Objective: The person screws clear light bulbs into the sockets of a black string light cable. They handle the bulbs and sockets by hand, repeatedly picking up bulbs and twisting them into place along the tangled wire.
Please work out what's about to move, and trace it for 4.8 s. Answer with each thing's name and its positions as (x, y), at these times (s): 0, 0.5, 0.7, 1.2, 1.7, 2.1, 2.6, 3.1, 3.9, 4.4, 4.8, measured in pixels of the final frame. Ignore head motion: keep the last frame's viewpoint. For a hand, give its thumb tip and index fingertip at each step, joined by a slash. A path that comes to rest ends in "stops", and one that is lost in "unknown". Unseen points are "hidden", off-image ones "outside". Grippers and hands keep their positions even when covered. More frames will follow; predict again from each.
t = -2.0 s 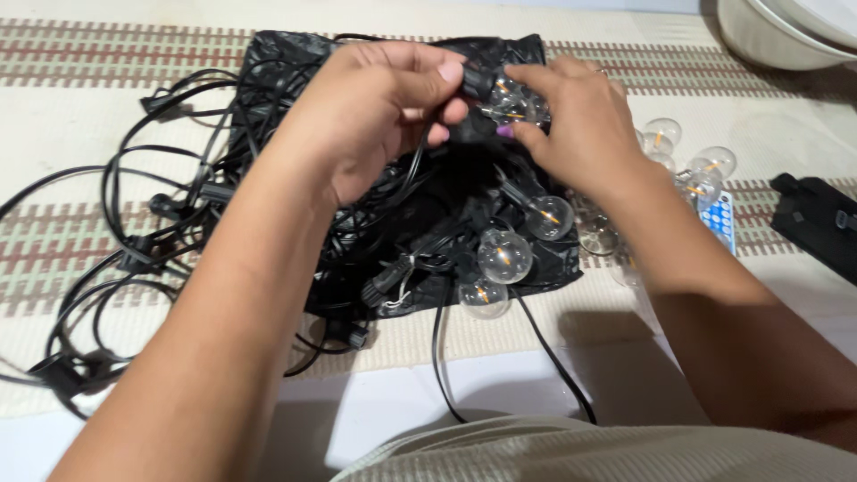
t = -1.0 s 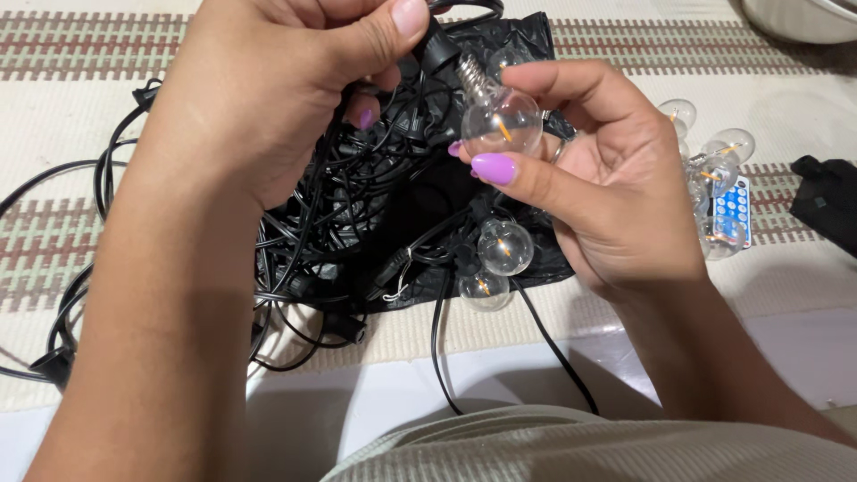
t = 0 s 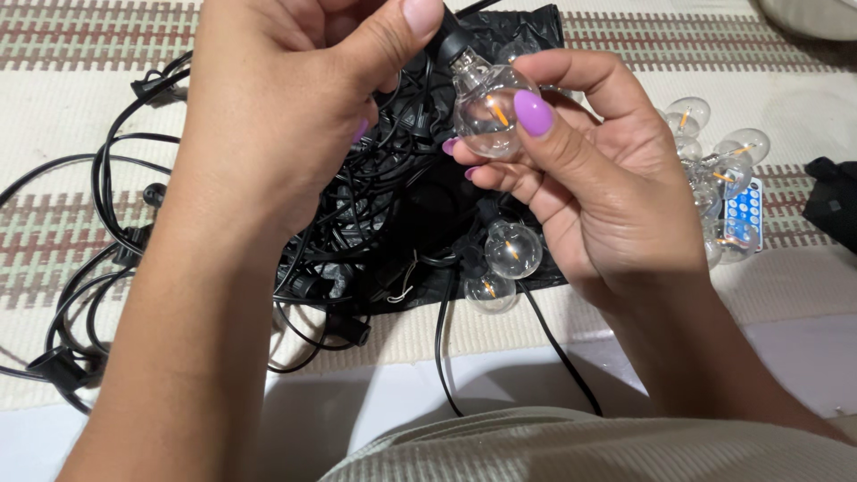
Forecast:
black string light cable with sockets: (328, 221) (330, 224) (330, 224) (328, 226) (322, 228) (319, 224) (295, 243) (297, 256) (294, 258) (299, 258) (307, 254)
clear globe light bulb: (497, 112) (502, 115) (499, 107) (498, 123) (489, 123) (478, 134) (454, 205) (467, 202) (475, 175) (475, 168) (487, 168)
left hand: outside/(426, 20) (430, 7)/(433, 19) (422, 9)/(420, 32) (435, 16)/(440, 41) (421, 21)/(424, 44) (421, 34)/(444, 10) (419, 116)/(441, 98) (425, 141)/(435, 109) (418, 118)/(419, 96) (412, 100)/(416, 84) (420, 99)/(424, 80)
right hand: (539, 107)/(524, 72) (577, 82)/(511, 83) (559, 111)/(505, 94) (562, 101)/(475, 130) (538, 123)/(483, 120) (540, 118)/(473, 132) (494, 201)/(458, 190) (499, 205)/(474, 184) (513, 182)/(470, 174) (547, 147)/(455, 198) (472, 216)/(460, 177)

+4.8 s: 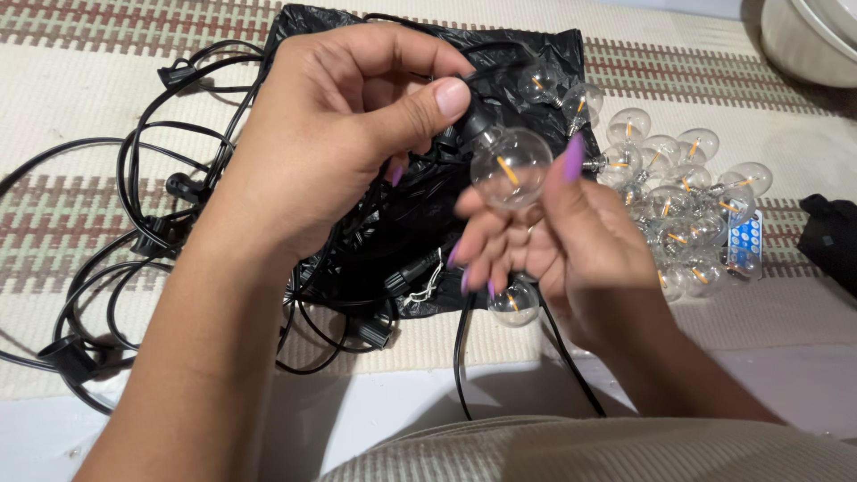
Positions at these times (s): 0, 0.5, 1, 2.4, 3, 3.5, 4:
black string light cable with sockets: (337, 244) (338, 243) (341, 240) (347, 234) (342, 221) (276, 202) (292, 195)
clear globe light bulb: (512, 169) (510, 161) (500, 152) (503, 155) (561, 122) (531, 136) (531, 136)
clear globe light bulb: (540, 83) (540, 83) (540, 83) (540, 83) (541, 88) (541, 90) (576, 81)
left hand: (462, 96)/(465, 78) (460, 91)/(463, 73) (453, 79)/(456, 65) (457, 97)/(465, 71) (393, 72)/(405, 57) (415, 145)/(423, 134) (441, 145)/(447, 112)
right hand: (502, 215)/(487, 176) (543, 160)/(499, 162) (488, 191)/(541, 111) (547, 151)/(511, 127) (570, 106)/(564, 89) (538, 106)/(539, 53) (568, 100)/(566, 67)

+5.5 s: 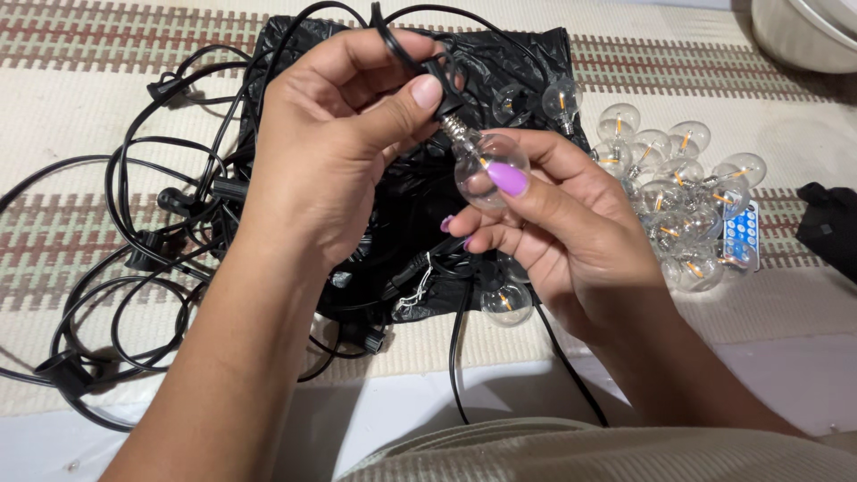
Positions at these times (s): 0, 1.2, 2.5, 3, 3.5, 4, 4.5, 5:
left hand: (429, 81)/(419, 52) (435, 99)/(416, 74) (428, 101)/(412, 74) (425, 103)/(410, 77) (429, 108)/(410, 81) (431, 112)/(413, 85) (436, 112)/(422, 86) (438, 106)/(419, 85)
right hand: (515, 174)/(486, 143) (547, 138)/(490, 151) (524, 159)/(483, 161) (541, 139)/(472, 170) (542, 138)/(472, 167) (532, 165)/(490, 161) (539, 154)/(490, 162) (542, 157)/(489, 162)

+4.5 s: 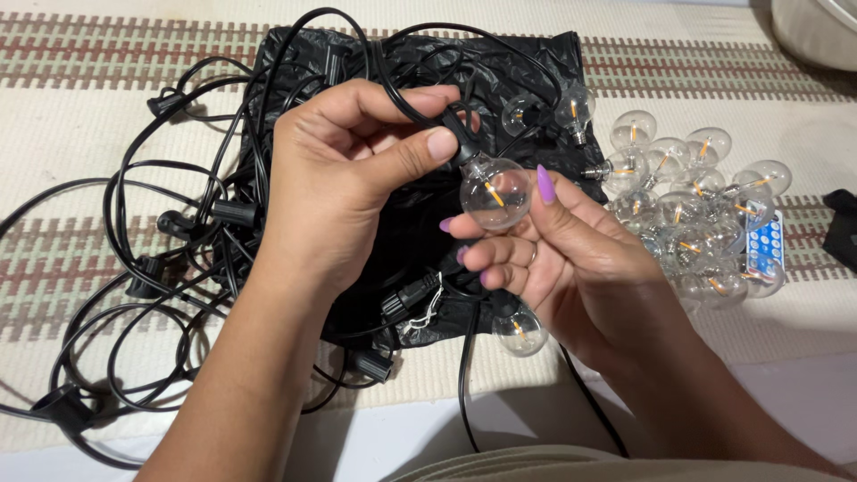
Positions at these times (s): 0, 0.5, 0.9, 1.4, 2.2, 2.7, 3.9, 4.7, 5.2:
clear globe light bulb: (497, 193) (500, 190) (505, 189) (511, 183) (502, 179) (502, 188) (499, 189) (494, 185) (492, 183)
right hand: (547, 179)/(497, 186) (550, 183)/(496, 186) (559, 171)/(494, 179) (575, 159)/(468, 220) (545, 178)/(498, 185) (536, 185)/(512, 148) (501, 206)/(494, 164) (460, 227)/(510, 143) (465, 225)/(502, 170)

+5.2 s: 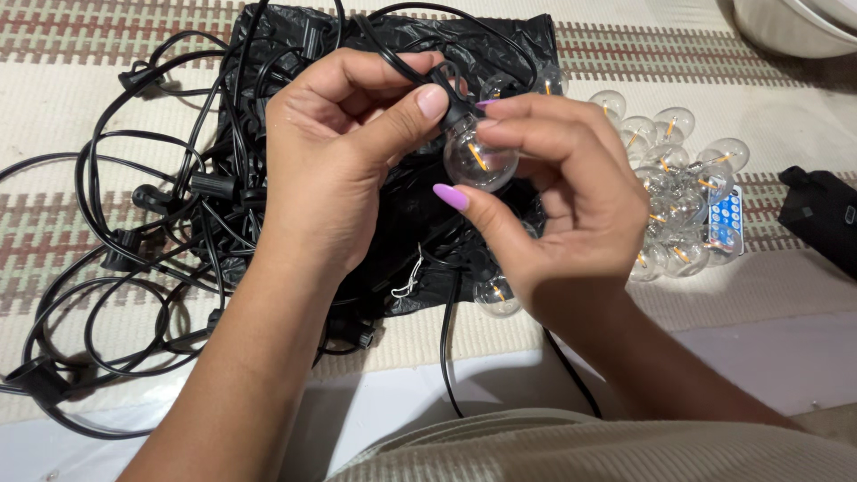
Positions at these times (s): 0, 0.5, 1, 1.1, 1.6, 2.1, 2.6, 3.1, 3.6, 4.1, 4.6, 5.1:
black string light cable with sockets: (234, 198) (237, 198) (239, 198) (248, 198) (276, 198) (276, 197) (274, 196) (277, 197) (276, 199) (283, 196) (278, 200) (260, 198)
clear globe light bulb: (481, 154) (478, 158) (490, 143) (521, 131) (541, 124) (525, 126) (524, 127) (520, 125) (518, 128) (514, 128) (514, 128) hidden
clear globe light bulb: (546, 83) (546, 83) (546, 83) (546, 83) (546, 83) (546, 83) (546, 83) (546, 83) (549, 91) (551, 97) (571, 59) (500, 116)
left hand: (429, 96)/(412, 85) (434, 98)/(417, 79) (418, 98)/(420, 63) (413, 111)/(415, 71) (447, 142)/(436, 125) (435, 118)/(440, 105) (432, 116)/(431, 104) (404, 122)/(431, 120) (443, 152)/(425, 113) (456, 129)/(459, 98) (441, 133)/(445, 98) (432, 161)/(436, 118)
right hand: (453, 198)/(491, 139) (469, 189)/(498, 133) (482, 162)/(506, 114) (505, 149)/(529, 105) (523, 135)/(538, 102) (516, 146)/(525, 109) (519, 145)/(525, 111) (517, 146)/(520, 110) (520, 128)/(522, 103) (543, 124)/(538, 60) (537, 75)/(582, 31) (497, 144)/(510, 80)

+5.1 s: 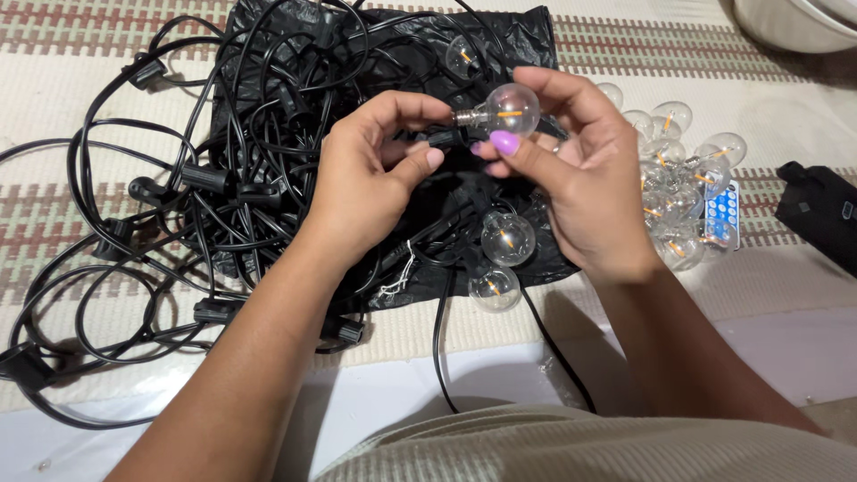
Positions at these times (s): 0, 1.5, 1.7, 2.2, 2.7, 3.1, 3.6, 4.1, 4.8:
clear globe light bulb: (512, 111) (491, 133) (493, 146) (490, 157) (495, 143) (495, 141) (496, 151) stops
left hand: (438, 157)/(443, 114) (420, 125)/(422, 90) (423, 126)/(428, 90) (435, 139)/(443, 117) (432, 137)/(443, 113) (434, 140)/(444, 119) (436, 139)/(445, 120) (435, 139)/(445, 119) (437, 146)/(447, 125)
right hand: (504, 140)/(518, 77) (485, 154)/(509, 100) (505, 137)/(503, 122) (513, 125)/(496, 164) (497, 166)/(502, 111) (503, 150)/(512, 104) (516, 124)/(505, 160) (502, 173)/(511, 118) (499, 172)/(506, 126)

